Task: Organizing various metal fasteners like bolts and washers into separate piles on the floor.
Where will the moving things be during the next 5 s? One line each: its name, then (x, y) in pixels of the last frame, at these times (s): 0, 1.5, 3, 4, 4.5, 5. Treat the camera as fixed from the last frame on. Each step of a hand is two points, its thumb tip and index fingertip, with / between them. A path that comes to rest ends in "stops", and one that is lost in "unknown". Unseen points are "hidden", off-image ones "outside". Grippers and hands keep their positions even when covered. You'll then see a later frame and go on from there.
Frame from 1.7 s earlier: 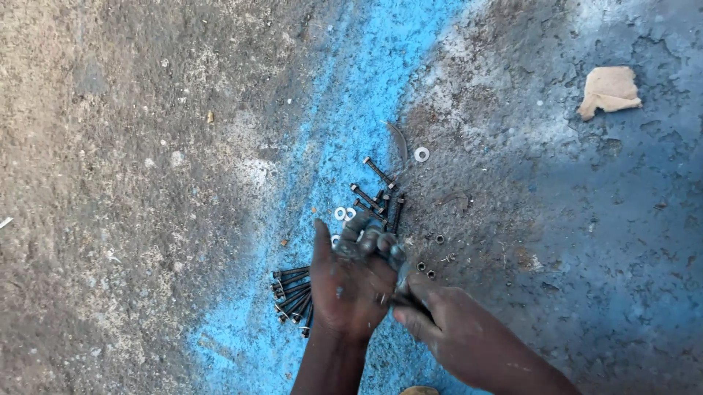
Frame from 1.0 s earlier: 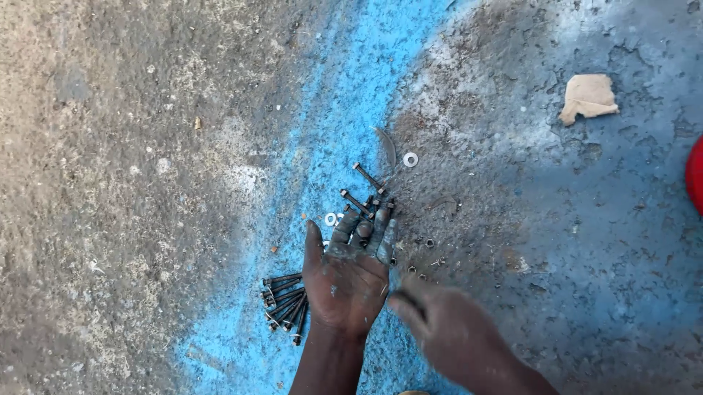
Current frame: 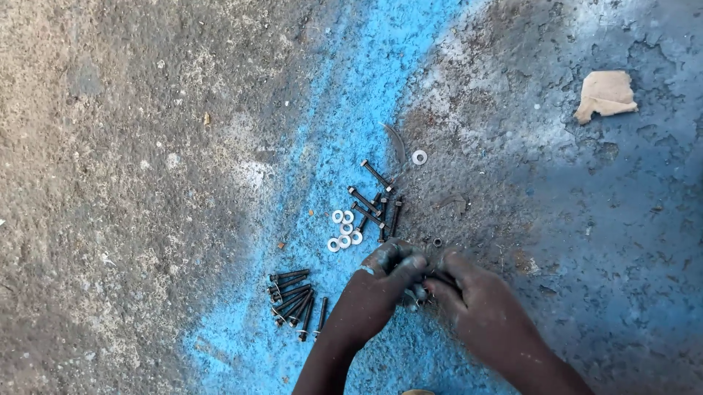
bunch of black bolts: (439, 279) (468, 261) (430, 251) (427, 255) (414, 271) (439, 257)
left hand: (411, 256)/(421, 265) (366, 233)/(345, 220) (320, 201)/(392, 175) (405, 235)/(414, 236) (403, 231)/(409, 246) (415, 244)/(424, 244)
right hand: (429, 291)/(430, 284) (458, 268)/(468, 259) (420, 258)/(427, 254) (426, 269)/(432, 263) (420, 284)/(429, 272) (437, 274)/(450, 250)

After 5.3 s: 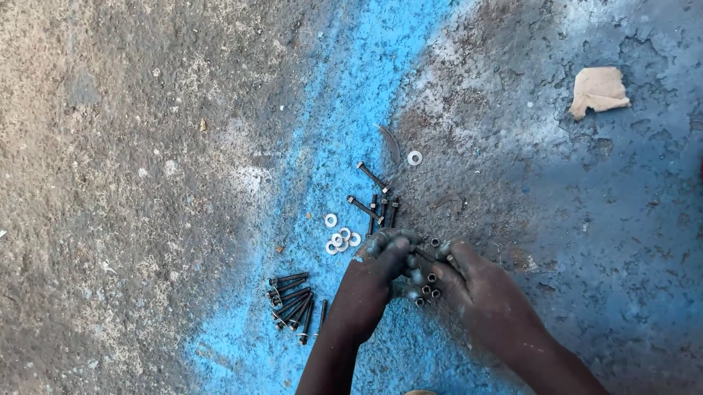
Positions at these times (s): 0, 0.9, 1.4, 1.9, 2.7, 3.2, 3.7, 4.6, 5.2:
bunch of black bolts: (439, 261) (491, 245) (489, 254) (453, 258) (413, 269) (429, 260) (427, 271) (443, 279) (462, 273)
black bolt: hidden hidden hidden (428, 239) (428, 217) stops
left hand: (397, 239)/(418, 242) (431, 269)/(423, 268) (379, 231)/(363, 232) (429, 272)/(432, 266) (291, 220)/(354, 183) (298, 219)/(358, 186) (304, 216)/(367, 187) (418, 238)/(416, 239) (427, 264)/(427, 264)
right hand: (439, 274)/(448, 252) (478, 249)/(473, 233) (478, 261)/(476, 256) (446, 260)/(439, 260) (403, 281)/(410, 259) (416, 268)/(433, 247) (419, 276)/(427, 266) (431, 295)/(446, 263) (444, 289)/(464, 256)

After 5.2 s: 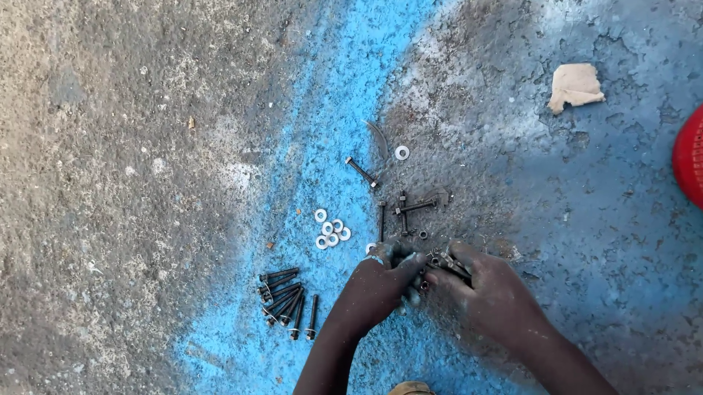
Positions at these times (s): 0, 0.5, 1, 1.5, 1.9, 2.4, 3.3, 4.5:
bunch of black bolts: (450, 267) (463, 261) (422, 272) (426, 264) (429, 273) (441, 262) (430, 271) (432, 270)
silver washer: (322, 242) (322, 242) (322, 242) (322, 242) (322, 242) (347, 250) (390, 263) hidden
left hand: (417, 258)/(417, 258) (358, 241)/(353, 240) (346, 245)/(347, 238) (382, 250)/(386, 255) (406, 271)/(404, 266) (334, 234)/(322, 244) (375, 261)/(382, 260) (392, 266)/(389, 263)
right hand: (433, 282)/(452, 251) (447, 272)/(470, 248) (412, 280)/(418, 266) (416, 274)/(433, 250) (416, 283)/(419, 271) (432, 269)/(433, 257) (422, 279)/(417, 274) (424, 278)/(423, 262)

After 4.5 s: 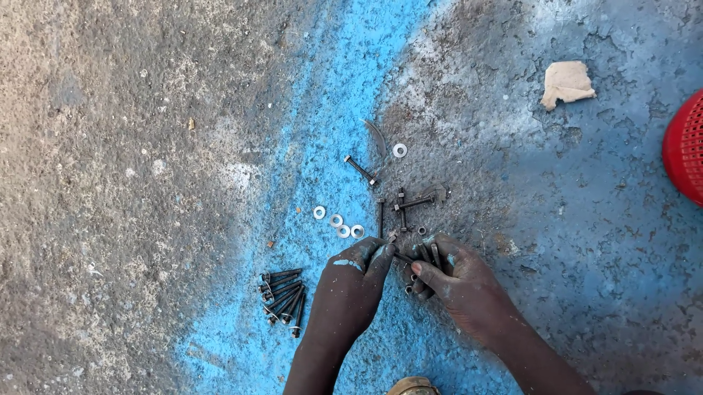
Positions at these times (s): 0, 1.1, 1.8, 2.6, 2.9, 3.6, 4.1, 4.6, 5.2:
bunch of black bolts: (426, 261) (447, 255) (449, 256) (468, 246) (462, 251) (452, 268) (462, 264) (458, 261) (450, 261)
silver washer: hidden hidden hidden (422, 274) (432, 300) hidden hidden hidden hidden
black bolt with washer: hidden hidden hidden (430, 283) (433, 307) hidden hidden hidden (247, 247)
left hand: (386, 255)/(384, 254) (410, 256)/(418, 254) (431, 288)/(425, 266) (405, 256)/(420, 234) (429, 269)/(431, 255) (280, 260)/(284, 250) (265, 253)/(261, 232) (265, 232)/(266, 219) (331, 200)/(324, 194)
right hand: (418, 269)/(417, 254) (430, 262)/(433, 249) (433, 270)/(451, 244) (446, 258)/(448, 241) (444, 258)/(442, 259) (435, 269)/(431, 269) (449, 262)/(445, 266) (449, 262)/(442, 260) (436, 274)/(431, 258)

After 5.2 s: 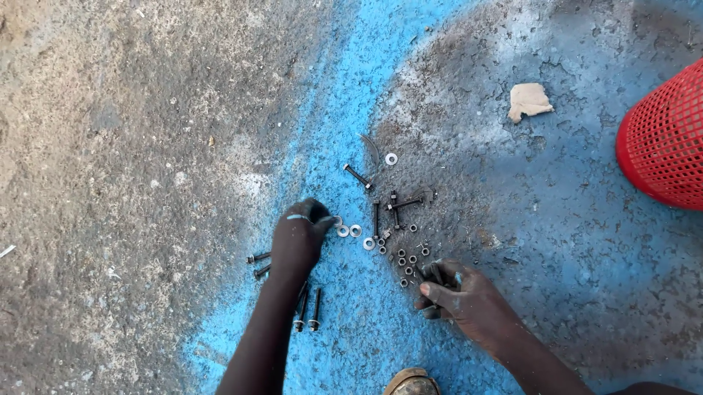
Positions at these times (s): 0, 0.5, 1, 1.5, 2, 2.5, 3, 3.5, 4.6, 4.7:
bunch of black bolts: (437, 279) (449, 263) (441, 273) hidden hidden hidden hidden hidden hidden hidden
silver washer: (355, 230) (355, 230) (355, 230) (355, 230) (379, 244) (405, 258) hidden hidden hidden hidden
black bolt with washer: hidden hidden hidden (435, 278) (434, 278) (427, 273) (427, 267) (421, 271) hidden hidden
left hand: (331, 224)/(325, 220) (423, 274)/(418, 264) (413, 263)/(414, 262) (349, 243)/(341, 236) (360, 234)/(355, 231) (402, 257)/(403, 259) (412, 260)/(405, 257) (411, 281)/(409, 264) (360, 271)/(353, 278) (341, 287)/(332, 294)
right hand: (424, 290)/(421, 278) (441, 264)/(442, 256) (422, 280)/(425, 272) (430, 287)/(426, 262) (429, 280)/(421, 268) (429, 273)/(424, 267) (434, 272)/(430, 267) (423, 288)/(426, 268) (395, 311)/(399, 291) (407, 300)/(411, 289)

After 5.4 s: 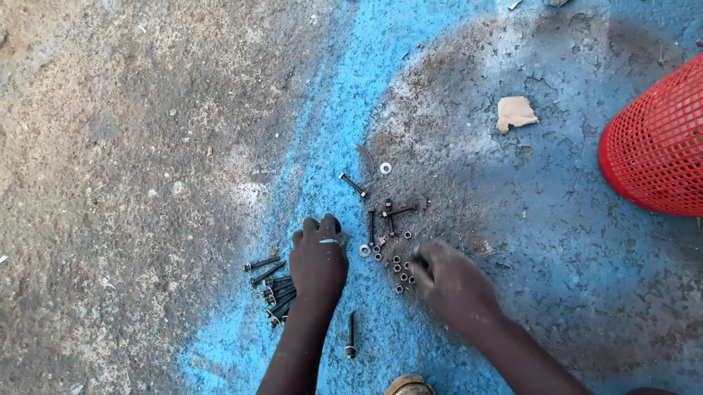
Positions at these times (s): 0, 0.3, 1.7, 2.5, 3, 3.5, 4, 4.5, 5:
black bolt: (400, 211) (402, 209) (411, 237) (412, 250) (402, 244) (400, 245) hidden hidden hidden
left hand: (337, 241)/(334, 231) (361, 223)/(358, 219) (401, 205)/(404, 228) (344, 236)/(334, 233) (390, 248)/(384, 243) (395, 261)/(384, 251) (394, 257)/(394, 259) (367, 287)/(361, 297) (350, 248)/(336, 250)
right hand: (429, 273)/(428, 260) (410, 223)/(411, 205) (413, 242)/(414, 227) (419, 252)/(426, 260) (414, 253)/(417, 253) (410, 253)/(413, 256) (404, 277)/(412, 257) (386, 310)/(389, 297) (399, 300)/(403, 289)

